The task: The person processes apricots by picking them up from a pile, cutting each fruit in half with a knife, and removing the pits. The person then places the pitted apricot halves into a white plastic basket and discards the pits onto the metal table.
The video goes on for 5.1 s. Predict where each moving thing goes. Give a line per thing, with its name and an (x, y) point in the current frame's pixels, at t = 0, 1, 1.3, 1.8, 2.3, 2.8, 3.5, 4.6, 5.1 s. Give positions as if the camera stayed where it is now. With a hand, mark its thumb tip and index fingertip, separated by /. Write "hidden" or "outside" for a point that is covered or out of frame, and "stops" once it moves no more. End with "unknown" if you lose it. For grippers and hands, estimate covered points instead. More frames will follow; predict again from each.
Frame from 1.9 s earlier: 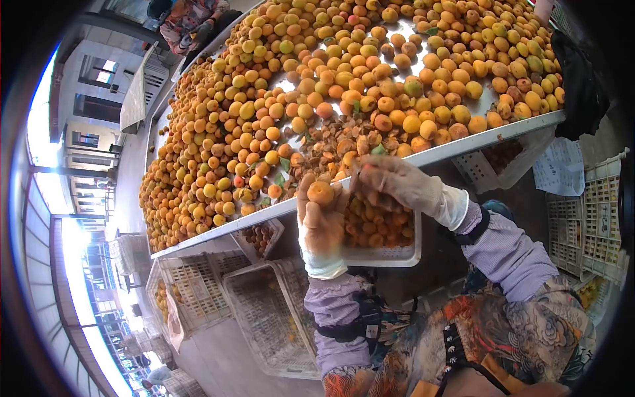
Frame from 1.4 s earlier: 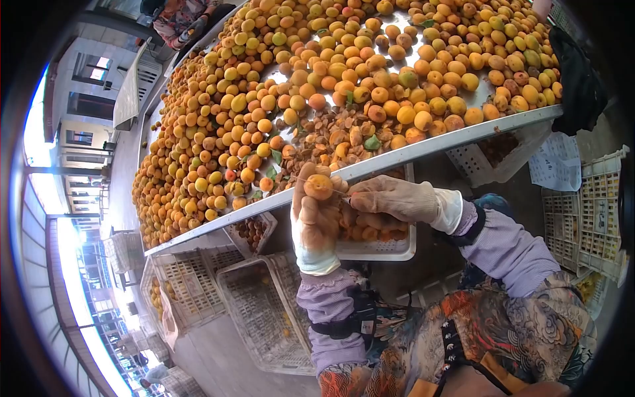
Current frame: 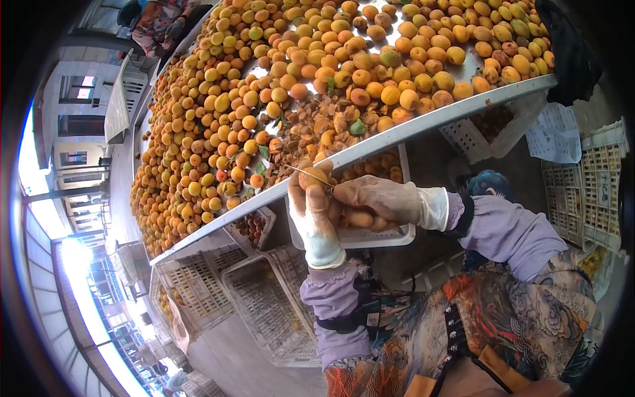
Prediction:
red-handled curved knife: (335, 188) (335, 185) (334, 191) (331, 193) (334, 183) (333, 190) (339, 173) (332, 164) (344, 154)
yellow-orange apricot: (313, 179) (320, 174) (321, 178) (321, 182) (321, 173) (319, 175) (297, 184) hidden (312, 200)
left hand: (306, 192)/(308, 165) (309, 182)/(322, 167) (304, 181)/(332, 172) (299, 184)/(333, 175) (306, 183)/(322, 165) (298, 183)/(328, 171) (302, 191)/(306, 173) (321, 178)/(335, 169) (280, 198)/(320, 186)
right hand: (339, 190)/(347, 219) (340, 189)/(345, 215) (339, 195)/(344, 215) (339, 197)/(345, 220) (341, 185)/(346, 210) (338, 192)/(340, 213) (349, 178)/(347, 199) (323, 175)/(338, 174) (331, 171)/(333, 178)

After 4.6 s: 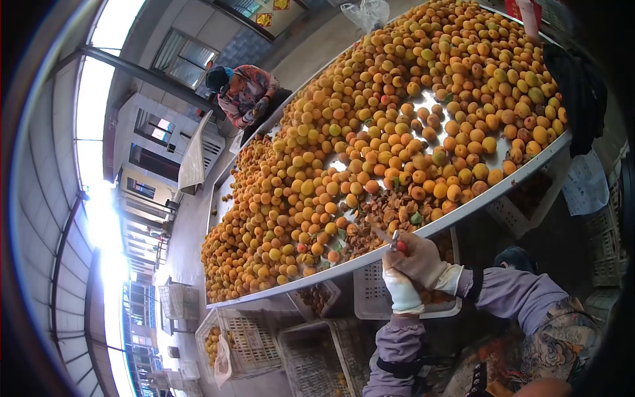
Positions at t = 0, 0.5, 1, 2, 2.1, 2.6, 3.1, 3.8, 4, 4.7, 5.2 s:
red-handled curved knife: (396, 244) (404, 237) (409, 223) (420, 219) (423, 216) (421, 220) (416, 241) (426, 225) (424, 223) (421, 225) (430, 211)
yellow-orange apricot: hidden (379, 271) (391, 275) (422, 285) (421, 286) (423, 283) (422, 283) (422, 286) (421, 286) (421, 281) (422, 271)
left hand: (387, 255)/(397, 249) (355, 267)/(386, 261) (370, 265)/(398, 268) (404, 265)/(427, 269) (404, 265)/(425, 269) (405, 265)/(426, 268) (404, 265)/(425, 267) (404, 269)/(424, 276) (402, 271)/(423, 277) (399, 265)/(420, 273) (408, 262)/(425, 269)
right hand: (389, 252)/(399, 252) (394, 249)/(396, 254) (399, 232)/(400, 245) (410, 222)/(423, 243) (409, 219)/(424, 238) (409, 231)/(420, 247) (395, 256)/(402, 266) (411, 229)/(422, 247) (410, 229)/(420, 245) (412, 235)/(416, 248) (416, 224)/(418, 236)

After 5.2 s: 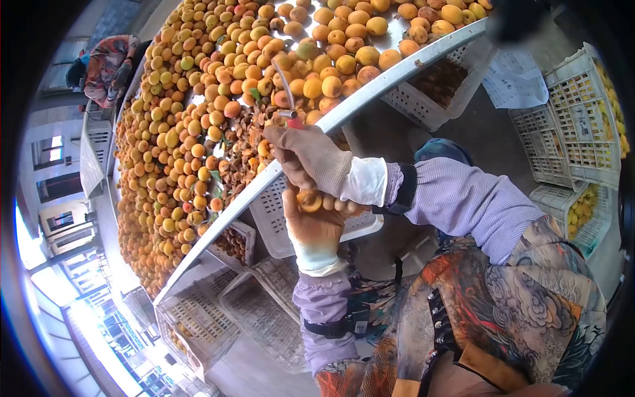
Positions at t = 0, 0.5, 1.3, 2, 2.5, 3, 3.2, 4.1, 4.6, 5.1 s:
red-handled curved knife: (294, 118) (340, 58) (316, 79) (305, 99) (297, 115) (291, 119) (282, 135) (270, 209) (274, 206) (272, 213)
yellow-orange apricot: (310, 200) (257, 172) hidden hidden hidden hidden hidden hidden hidden hidden
red-blushed orange apricot: (232, 109) (232, 109) (232, 109) (232, 109) (232, 107) (215, 114) (218, 143) (255, 197) stops
left hand: (287, 193)/(313, 196) (248, 163)/(260, 154) (208, 151)/(196, 158) (247, 189)/(245, 188) (234, 106)/(225, 101) (210, 109)/(207, 104) (200, 153)/(206, 135) (236, 214)/(248, 189) stops
right hand: (278, 141)/(284, 157) (312, 61)/(326, 91) (294, 96)/(305, 116) (288, 114)/(292, 129) (281, 128)/(292, 137) (284, 129)/(286, 143) (279, 142)/(283, 168) (266, 206)/(288, 230) (273, 207)/(293, 226) (272, 212)/(290, 232)

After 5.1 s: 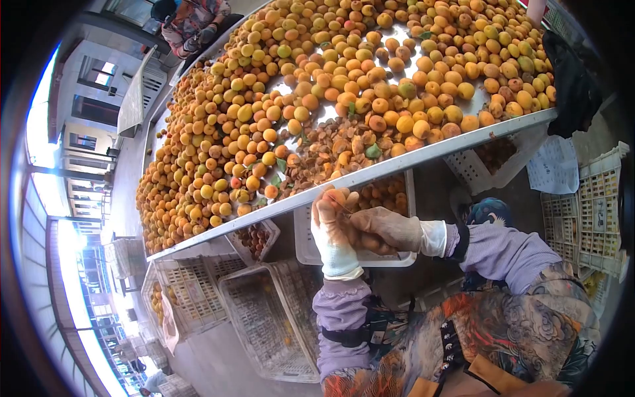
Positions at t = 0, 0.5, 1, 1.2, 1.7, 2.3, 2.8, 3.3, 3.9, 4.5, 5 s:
red-handled curved knife: (350, 215) (351, 213) (350, 211) (350, 208) (347, 213) (343, 214) (348, 226) (347, 213) (398, 142) (378, 188) (389, 145)
red-blushed orange apricot: (334, 199) (340, 202) (339, 199) (335, 197) (340, 201) (329, 201) (324, 207) (313, 218) (387, 220) (375, 236) (376, 224)
left hand: (319, 204)/(329, 189) (327, 202)/(343, 195) (324, 200)/(348, 194) (330, 199)/(344, 192) (323, 199)/(351, 200) (312, 207)/(337, 193) (305, 218)/(323, 197) (287, 225)/(302, 205) (351, 210)/(386, 211) (354, 214)/(373, 208) (351, 212)/(373, 210)
right hand: (355, 214)/(356, 238) (355, 213)/(359, 240) (355, 211)/(358, 240) (353, 209)/(356, 237) (351, 216)/(357, 236) (349, 214)/(351, 244) (350, 215)/(346, 247) (347, 219)/(345, 239) (383, 152)/(376, 174) (348, 206)/(348, 209) (370, 146)/(375, 165)

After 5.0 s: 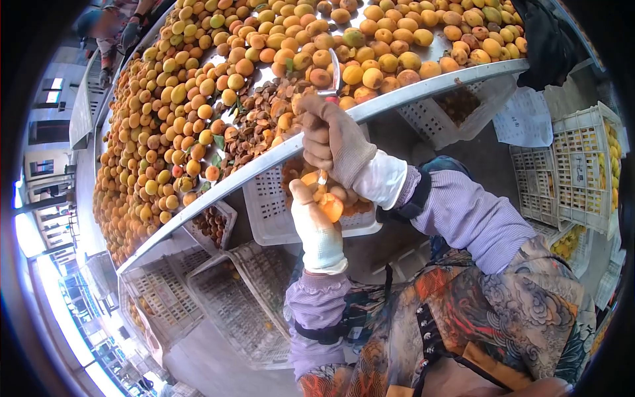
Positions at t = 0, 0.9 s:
red-handled curved knife: (332, 96) (303, 124)
red-blushed orange apricot: (323, 196) (335, 210)
left hand: (295, 182)/(323, 177) (311, 177)/(329, 172)
right hand: (309, 100)/(318, 122) (274, 146)/(291, 166)

